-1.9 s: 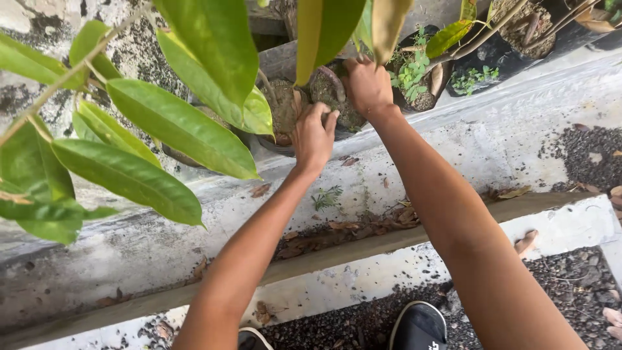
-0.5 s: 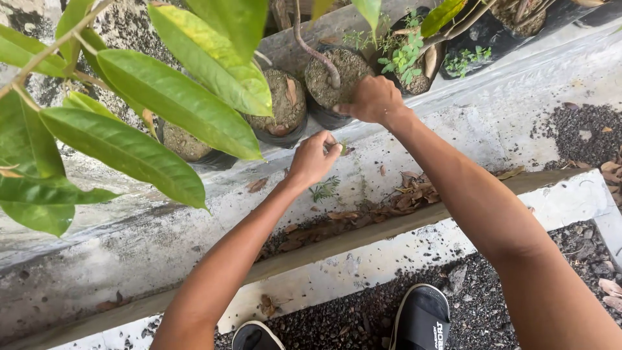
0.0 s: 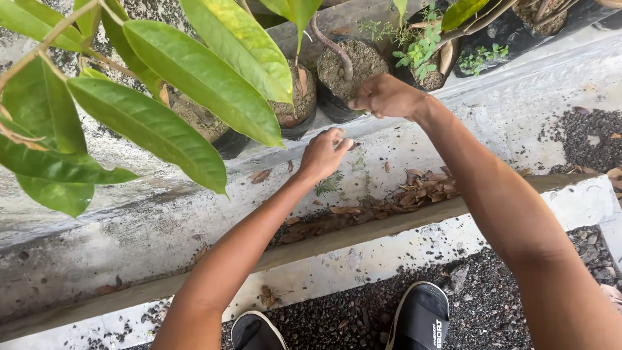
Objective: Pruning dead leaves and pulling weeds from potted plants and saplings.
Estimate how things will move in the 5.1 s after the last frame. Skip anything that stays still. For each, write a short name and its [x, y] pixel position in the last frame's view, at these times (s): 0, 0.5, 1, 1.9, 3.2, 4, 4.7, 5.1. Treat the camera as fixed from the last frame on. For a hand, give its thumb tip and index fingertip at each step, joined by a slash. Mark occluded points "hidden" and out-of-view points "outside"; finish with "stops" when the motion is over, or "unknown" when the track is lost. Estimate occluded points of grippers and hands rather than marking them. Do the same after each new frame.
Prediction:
leafy green weed clump: [418, 51] [418, 51] [418, 51] [414, 45] [397, 35] [400, 55] [406, 136] [383, 160]
left hand: [352, 141]/[345, 136] [347, 93]/[339, 117] [355, 100]/[355, 112] [392, 111]/[391, 123] [398, 113]/[394, 126] [412, 86]/[400, 76] [433, 52]/[437, 28] [407, 32]/[412, 27]
right hand: [354, 105]/[365, 110] [352, 99]/[364, 104] [413, 90]/[417, 90] [415, 59]/[419, 57] [409, 44]/[413, 31] [419, 54]/[420, 48] [450, 143]/[453, 146] [469, 73]/[471, 67]

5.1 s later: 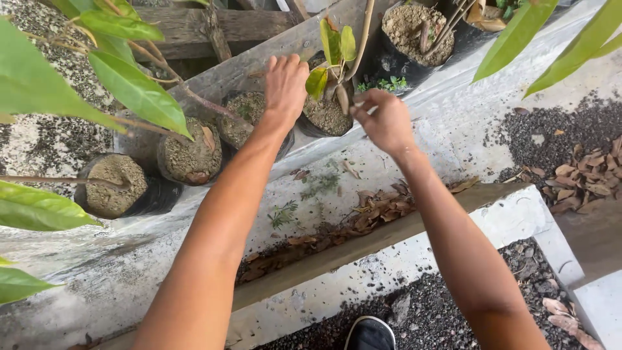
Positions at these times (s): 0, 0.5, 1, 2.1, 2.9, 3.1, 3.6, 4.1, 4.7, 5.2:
narrow curled dead leaf: [342, 99] [356, 148] [361, 159] stops
pale dried leaf: hidden [315, 125] [384, 178] stops
left hand: [298, 74]/[302, 69] [298, 129]/[296, 132] [322, 162]/[309, 164] [348, 127]/[338, 120] [370, 43]/[360, 7] [359, 40]/[354, 7] [363, 38]/[360, 6] [359, 41]/[359, 13] stops
right hand: [353, 112]/[356, 105] [343, 114]/[349, 119] [354, 129]/[360, 110] [393, 98]/[397, 89] [365, 88]/[369, 91] [367, 89]/[371, 92] [371, 85]/[373, 79] [369, 94]/[371, 94] [373, 91]/[375, 86] [372, 87]/[375, 84]

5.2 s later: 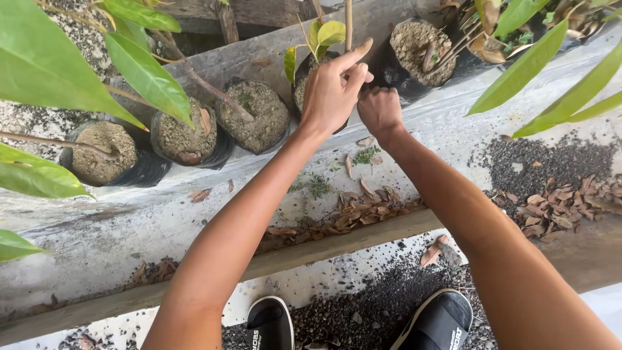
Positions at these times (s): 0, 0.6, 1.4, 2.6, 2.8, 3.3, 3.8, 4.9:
left hand: [365, 65]/[371, 38] [384, 74]/[386, 44] [397, 94]/[393, 82] [452, 31]/[437, 13] [452, 16]/[442, 19] [484, 31]/[465, 37] [519, 51]/[509, 34] [465, 47]/[456, 38]
right hand: [371, 101]/[373, 98] [415, 112]/[425, 112] [416, 88]/[417, 84] [454, 76]/[462, 73] [467, 62]/[466, 55] [503, 17]/[501, 14] [501, 29]/[500, 23] [484, 64]/[483, 53]

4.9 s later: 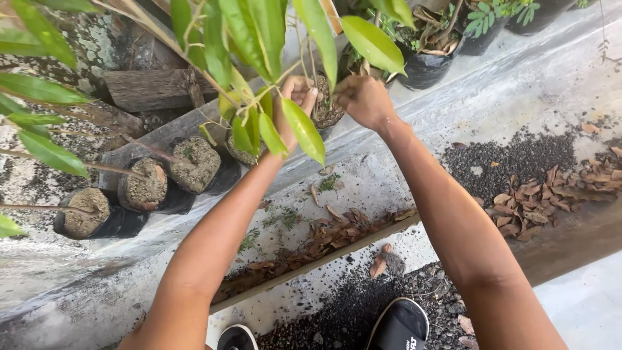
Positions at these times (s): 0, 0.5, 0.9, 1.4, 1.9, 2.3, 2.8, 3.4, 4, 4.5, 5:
left hand: [315, 89]/[310, 84] [312, 116]/[308, 110] [323, 110]/[312, 110] [317, 110]/[308, 107] [322, 121]/[309, 113] [324, 130]/[314, 117] [329, 142]/[327, 140] [380, 132]/[372, 131] [417, 96]/[410, 95] [432, 78]/[421, 75] [418, 102]/[411, 101]
right hand: [339, 97]/[338, 89] [374, 128]/[372, 125] [352, 129]/[350, 128] [342, 143]/[342, 142] [390, 145]/[394, 144] [439, 157]/[441, 153] [463, 141]/[473, 146] [436, 111]/[442, 108] [435, 99]/[445, 93] [444, 94]/[443, 90] [448, 85]/[446, 85]

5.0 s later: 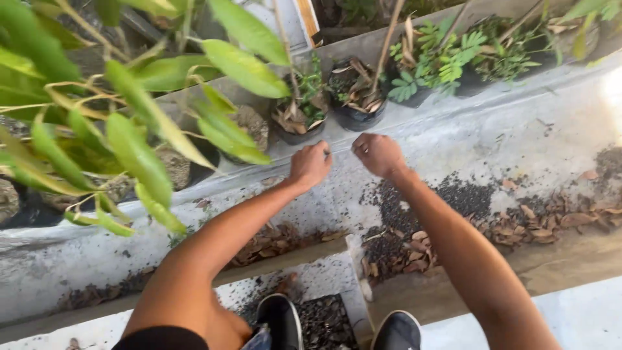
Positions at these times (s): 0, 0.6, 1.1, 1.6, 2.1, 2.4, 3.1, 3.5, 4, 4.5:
bunch of weeds and dead leaves: [303, 97] [301, 95] [304, 94] [305, 93] [318, 94] [321, 93] [324, 90] [331, 92] [332, 96] [329, 105]
left hand: [330, 157]/[325, 154] [314, 148]/[309, 151] [300, 160]/[295, 163] [309, 151]/[293, 128] [311, 157]/[294, 128] [315, 154]/[296, 126] [319, 136]/[293, 118] [319, 138]/[293, 119] [318, 141]/[295, 120] [308, 136]/[295, 131]
right hand: [354, 150]/[354, 148] [306, 109]/[305, 100] [307, 95]/[310, 91] [310, 92]/[310, 88] [319, 92]/[319, 93] [324, 96]/[324, 95] [325, 101]/[326, 98] [328, 105]/[329, 104] [328, 104]/[333, 105] [343, 118]/[345, 113]

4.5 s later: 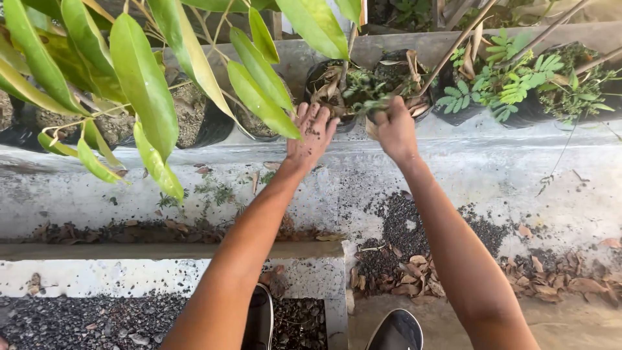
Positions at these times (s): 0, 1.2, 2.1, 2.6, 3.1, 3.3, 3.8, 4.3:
bunch of weeds and dead leaves: [367, 94] [379, 83] [351, 93] [347, 92] [383, 91] [422, 89] [420, 93] [432, 98]
left hand: [337, 121]/[325, 112] [327, 108]/[320, 79] [338, 132]/[331, 105] [342, 138]/[338, 108] [344, 134]/[340, 106] [345, 133]/[340, 108] [374, 121]/[373, 99] [399, 125]/[398, 103]
right hand: [381, 111]/[385, 106] [373, 97]/[373, 95] [361, 107]/[361, 101] [355, 85]/[347, 67] [384, 99]/[378, 99] [412, 81]/[415, 95] [411, 106]/[418, 100] [436, 105]/[428, 99]

